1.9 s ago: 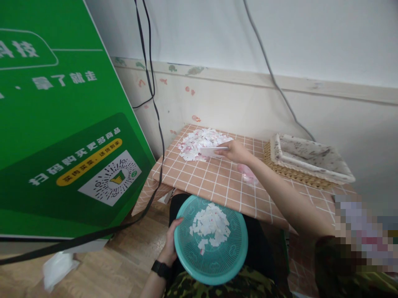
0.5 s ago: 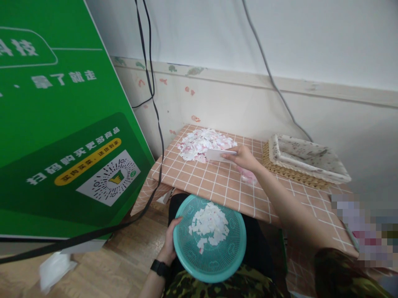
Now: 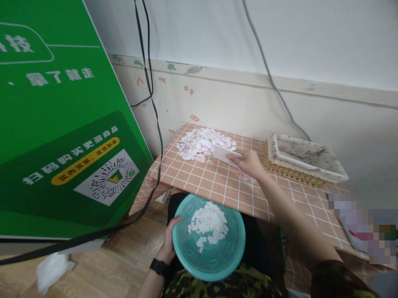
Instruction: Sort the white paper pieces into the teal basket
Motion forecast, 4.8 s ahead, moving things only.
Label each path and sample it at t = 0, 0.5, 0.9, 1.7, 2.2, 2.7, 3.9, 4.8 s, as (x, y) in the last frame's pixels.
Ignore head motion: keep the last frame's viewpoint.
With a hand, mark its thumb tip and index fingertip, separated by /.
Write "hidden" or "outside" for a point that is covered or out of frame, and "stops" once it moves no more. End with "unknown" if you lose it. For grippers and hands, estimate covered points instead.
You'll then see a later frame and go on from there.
white scraper card: (227, 156) (225, 161) (224, 161) (223, 159) (220, 159) (218, 164) (216, 162) (215, 159)
right hand: (229, 156)/(230, 158) (229, 160)/(228, 163) (228, 160)/(228, 163) (225, 159)/(225, 161) (223, 159)/(221, 161) (221, 163)/(220, 166) (219, 160)/(222, 165) (219, 159)/(218, 163)

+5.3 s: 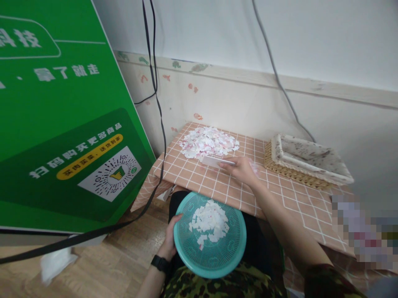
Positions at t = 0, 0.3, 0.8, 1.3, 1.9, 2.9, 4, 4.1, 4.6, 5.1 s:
white scraper card: (218, 163) (217, 165) (192, 180) (240, 172) (218, 164) (213, 156) (212, 157) (216, 157) (219, 154) (215, 152)
right hand: (222, 163)/(218, 164) (222, 167)/(219, 166) (199, 191)/(189, 181) (243, 180)/(240, 172) (221, 164)/(219, 165) (216, 158)/(214, 159) (217, 157)/(219, 162) (219, 157)/(222, 162) (221, 153)/(223, 159) (219, 154)/(219, 157)

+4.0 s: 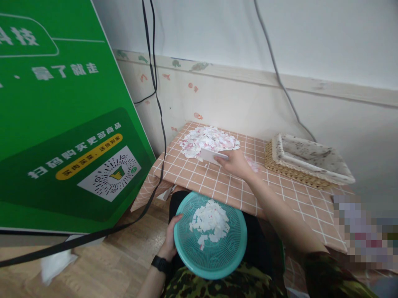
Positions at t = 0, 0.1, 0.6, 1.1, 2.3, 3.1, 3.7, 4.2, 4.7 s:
white scraper card: (213, 156) (217, 156) (219, 154) (216, 152) (211, 156) (210, 153) (209, 155) (205, 154) (203, 152)
right hand: (218, 157)/(220, 162) (220, 157)/(223, 162) (222, 153)/(224, 159) (220, 154)/(220, 157) (215, 157)/(214, 159) (213, 152)/(216, 157) (211, 154)/(214, 159) (208, 155)/(205, 155) (206, 150)/(210, 155)

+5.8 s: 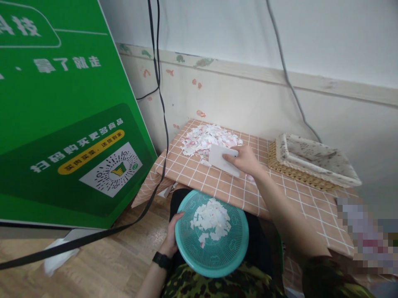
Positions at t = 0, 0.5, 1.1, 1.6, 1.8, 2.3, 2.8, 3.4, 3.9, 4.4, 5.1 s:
white scraper card: (224, 160) (216, 161) (217, 159) (217, 159) (217, 161) (215, 158) (228, 159) (227, 158) (230, 160) (227, 159) (220, 156)
small bunch of white paper pieces: (206, 163) hidden hidden hidden hidden (205, 163) (211, 165) (215, 167) stops
right hand: (226, 155)/(229, 160) (220, 159)/(223, 164) (220, 156)/(223, 162) (220, 156)/(225, 162) (220, 158)/(223, 163) (217, 155)/(220, 161) (231, 156)/(232, 160) (230, 158)/(229, 161) (234, 158)/(234, 162) (230, 158)/(230, 161) (223, 157)/(222, 160)

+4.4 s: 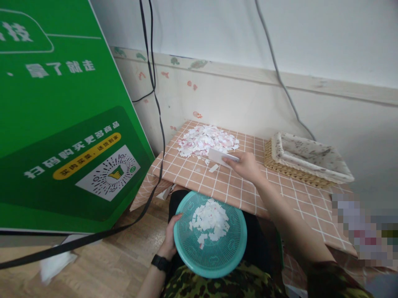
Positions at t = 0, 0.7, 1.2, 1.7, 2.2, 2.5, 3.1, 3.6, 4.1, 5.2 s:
white scraper card: (223, 159) (216, 156) (215, 156) (209, 155) (216, 156) (223, 157) (224, 158) (225, 160) (225, 169) (229, 173)
small bunch of white paper pieces: (212, 166) (212, 166) (212, 166) (212, 166) (212, 166) (212, 166) (212, 166) (212, 166) (211, 171) (212, 177)
right hand: (226, 158)/(226, 161) (219, 157)/(218, 160) (218, 156)/(217, 159) (213, 156)/(210, 156) (220, 158)/(216, 156) (227, 157)/(225, 159) (227, 159)/(224, 159) (228, 159)/(228, 160) (230, 171)/(226, 170) (234, 172)/(232, 177)

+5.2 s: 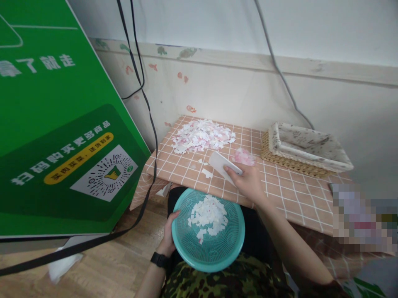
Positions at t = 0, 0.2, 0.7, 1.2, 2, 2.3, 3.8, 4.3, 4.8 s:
teal plastic basket: (208, 229) (208, 229) (208, 229) (208, 229) (208, 229) (207, 231) (192, 227) (196, 225) (196, 226)
white scraper card: (225, 168) (225, 165) (224, 168) (212, 158) (220, 167) (220, 169) (215, 167) (220, 171) (221, 175)
left hand: (180, 212)/(184, 214) (180, 213)/(184, 214) (179, 212)/(184, 214) (180, 212)/(185, 214) (180, 212)/(185, 214) (177, 214)/(182, 215) (163, 207)/(168, 206) (166, 211)/(172, 208) (165, 212)/(171, 210)
right hand: (229, 167)/(228, 173) (228, 165)/(227, 169) (228, 171)/(226, 177) (217, 161)/(213, 160) (224, 169)/(218, 166) (223, 171)/(217, 169) (221, 170)/(214, 167) (228, 175)/(224, 171) (227, 181)/(223, 175)

